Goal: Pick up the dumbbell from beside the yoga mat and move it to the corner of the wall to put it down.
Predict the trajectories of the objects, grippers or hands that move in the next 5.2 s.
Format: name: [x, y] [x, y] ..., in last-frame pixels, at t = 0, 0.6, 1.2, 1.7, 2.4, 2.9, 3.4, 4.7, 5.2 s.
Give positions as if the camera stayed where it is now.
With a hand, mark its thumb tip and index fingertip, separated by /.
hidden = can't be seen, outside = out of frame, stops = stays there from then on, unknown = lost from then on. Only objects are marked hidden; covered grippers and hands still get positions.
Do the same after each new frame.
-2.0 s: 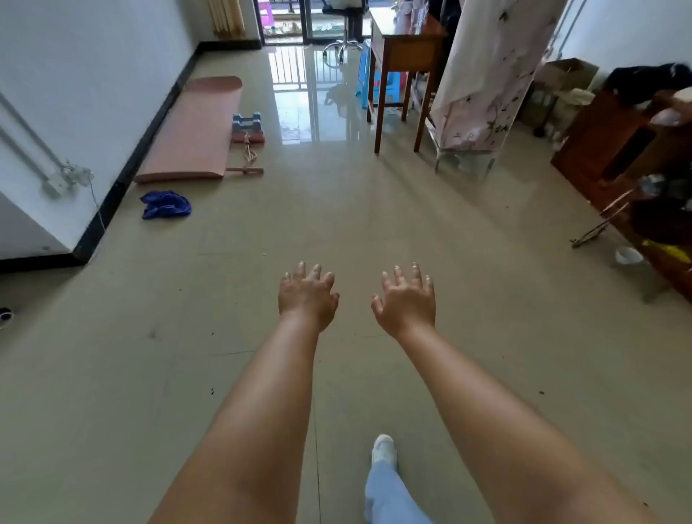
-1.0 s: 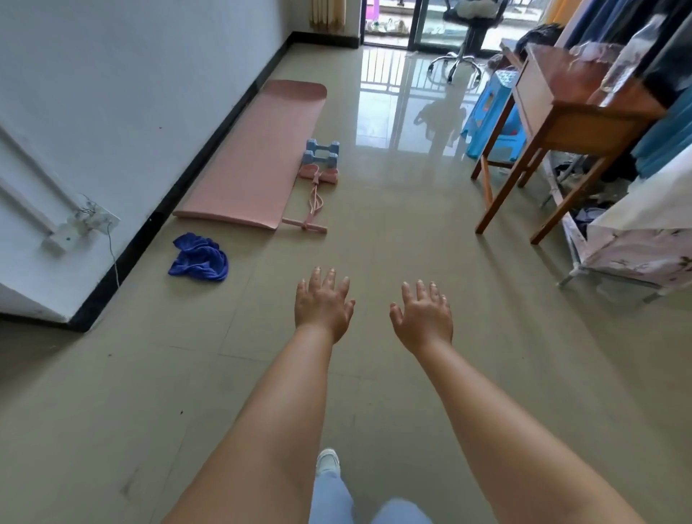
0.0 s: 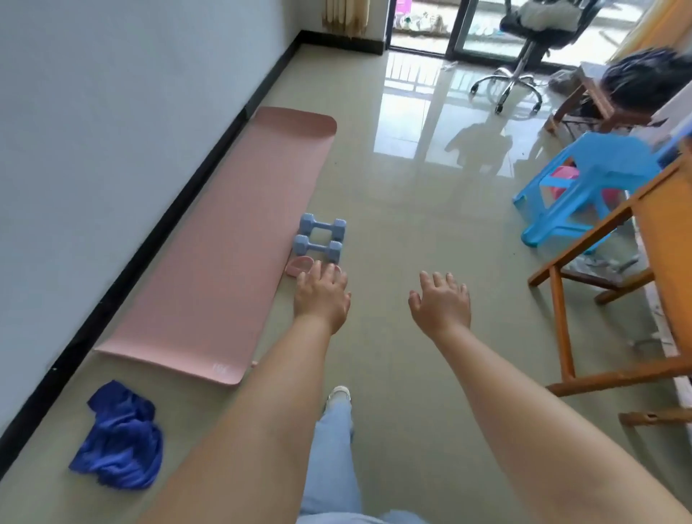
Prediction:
light blue dumbbell: [318, 247] [318, 247] [318, 247] [318, 247] [326, 232] [334, 163] [365, 106] outside outside
light blue dumbbell: [322, 226] [322, 226] [322, 226] [322, 226] [334, 211] [361, 143] [426, 94] outside outside
left hand: [347, 288]/[342, 267] [339, 150]/[330, 149] [307, 177]/[300, 184] [317, 235]/[313, 245] [325, 227]/[323, 235] [336, 159]/[330, 168] [371, 104]/[366, 110] outside outside
right hand: [414, 292]/[424, 270] [391, 131]/[392, 125] [320, 153]/[320, 155] [323, 217]/[324, 217] [334, 216]/[332, 215] [361, 148]/[360, 147] [424, 102]/[423, 97] outside outside

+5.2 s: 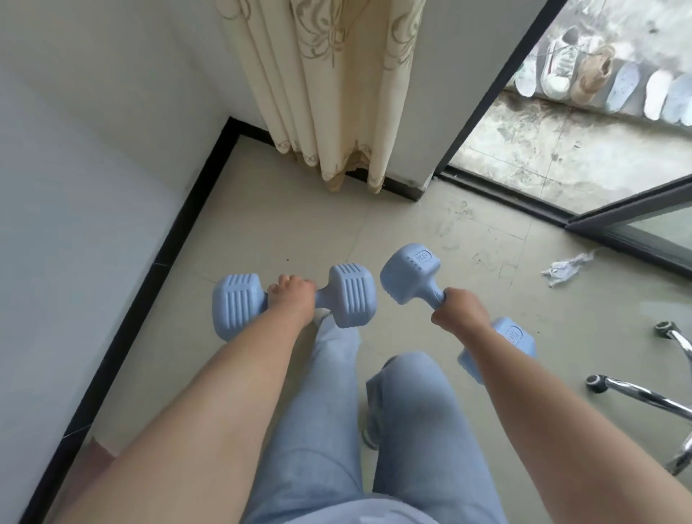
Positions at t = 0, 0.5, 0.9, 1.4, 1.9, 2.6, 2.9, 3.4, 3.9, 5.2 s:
light blue dumbbell: [294, 300] [315, 251] [330, 243] [337, 237] [334, 237] [343, 234] [366, 229] [370, 223] stops
light blue dumbbell: [454, 311] [404, 244] [394, 226] [386, 206] [383, 198] [379, 200] stops
left hand: [299, 297]/[304, 284] [318, 249]/[321, 246] [333, 242]/[337, 238] [338, 234]/[343, 231] [335, 234]/[340, 231] [344, 232]/[347, 229] [368, 225]/[372, 221] [369, 217]/[375, 215] [360, 235]/[366, 225] [361, 228]/[366, 223]
right hand: [448, 316]/[446, 314] [403, 254]/[401, 249] [393, 231]/[393, 229] [383, 208]/[381, 201] [383, 200]/[383, 197] [403, 217]/[408, 206] [406, 216]/[408, 204] [407, 209]/[410, 197] [404, 214]/[408, 201] [399, 225]/[399, 215]

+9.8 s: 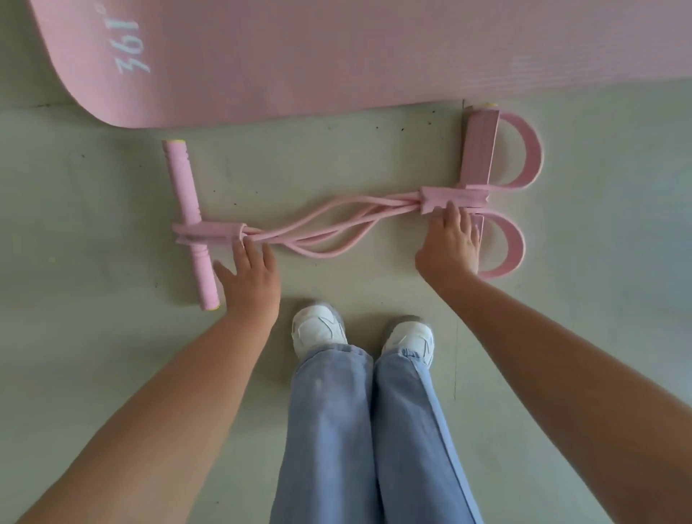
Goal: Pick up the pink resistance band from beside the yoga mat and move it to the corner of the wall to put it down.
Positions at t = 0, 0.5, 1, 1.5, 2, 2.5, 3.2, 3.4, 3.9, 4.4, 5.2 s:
pink pedal resistance band: [346, 219] [354, 222] [540, 196] hidden hidden hidden hidden hidden hidden outside outside
left hand: [253, 278]/[258, 238] [272, 255]/[264, 268] [396, 236]/[402, 192] unknown
right hand: [435, 247]/[440, 205] [429, 223]/[434, 215] outside unknown

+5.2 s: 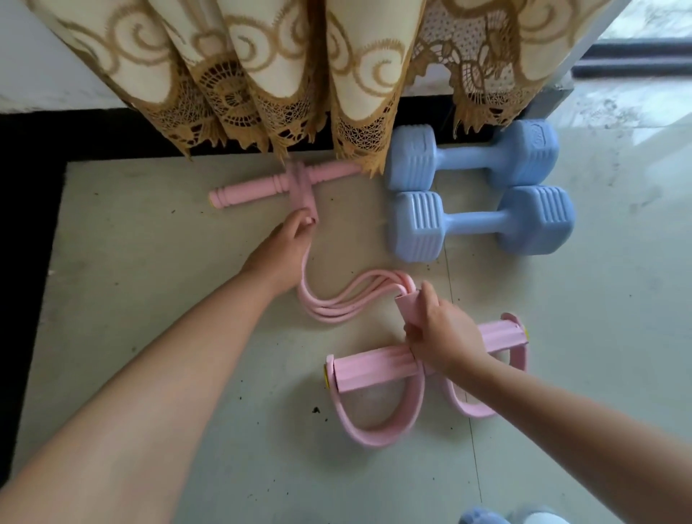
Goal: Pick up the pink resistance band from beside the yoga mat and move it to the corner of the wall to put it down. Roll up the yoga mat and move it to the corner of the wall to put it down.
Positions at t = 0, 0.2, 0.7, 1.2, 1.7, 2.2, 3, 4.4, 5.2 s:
pink pedal resistance band: [355, 296] [348, 286] [322, 247] [326, 235] [331, 265] [322, 255] stops
left hand: [305, 238]/[313, 214] [298, 233]/[308, 206] [280, 210]/[290, 201] [278, 234]/[261, 213] [296, 285]/[279, 262] [237, 279]/[233, 239] unknown
right hand: [410, 319]/[419, 295] [385, 313]/[399, 280] [341, 235]/[353, 208] [360, 220]/[368, 216] [368, 275]/[368, 264] [320, 281]/[315, 235] unknown

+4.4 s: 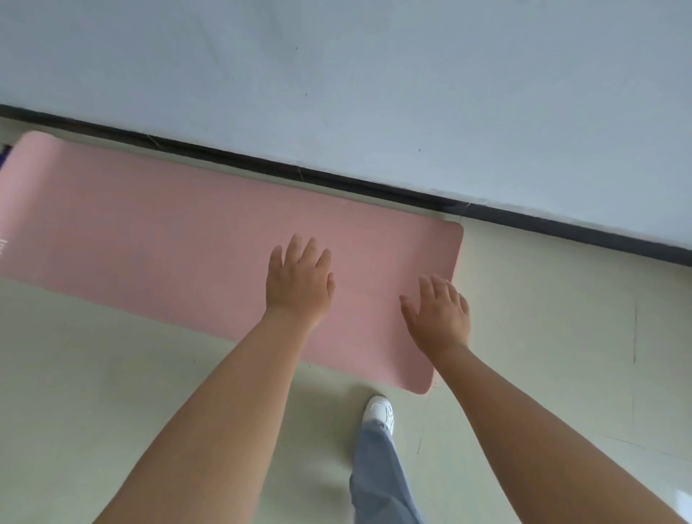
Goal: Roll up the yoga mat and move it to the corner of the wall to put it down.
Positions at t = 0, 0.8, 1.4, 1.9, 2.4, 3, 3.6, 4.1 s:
pink yoga mat: [227, 254] [227, 254] [335, 279] [343, 293] [348, 291] [352, 299] [349, 296] [338, 295]
left hand: [329, 268]/[324, 243] [334, 273]/[343, 262] [376, 306]/[382, 297] [377, 308]/[375, 285] [358, 299]/[363, 279] [369, 301]/[370, 300] [345, 298]/[362, 291] [342, 304]/[338, 285]
right hand: [402, 296]/[420, 278] [373, 312]/[391, 312] [425, 354]/[434, 350] [375, 350]/[379, 340] [372, 336]/[398, 333] [365, 330]/[365, 326] [351, 324]/[359, 333] [347, 328]/[354, 328]

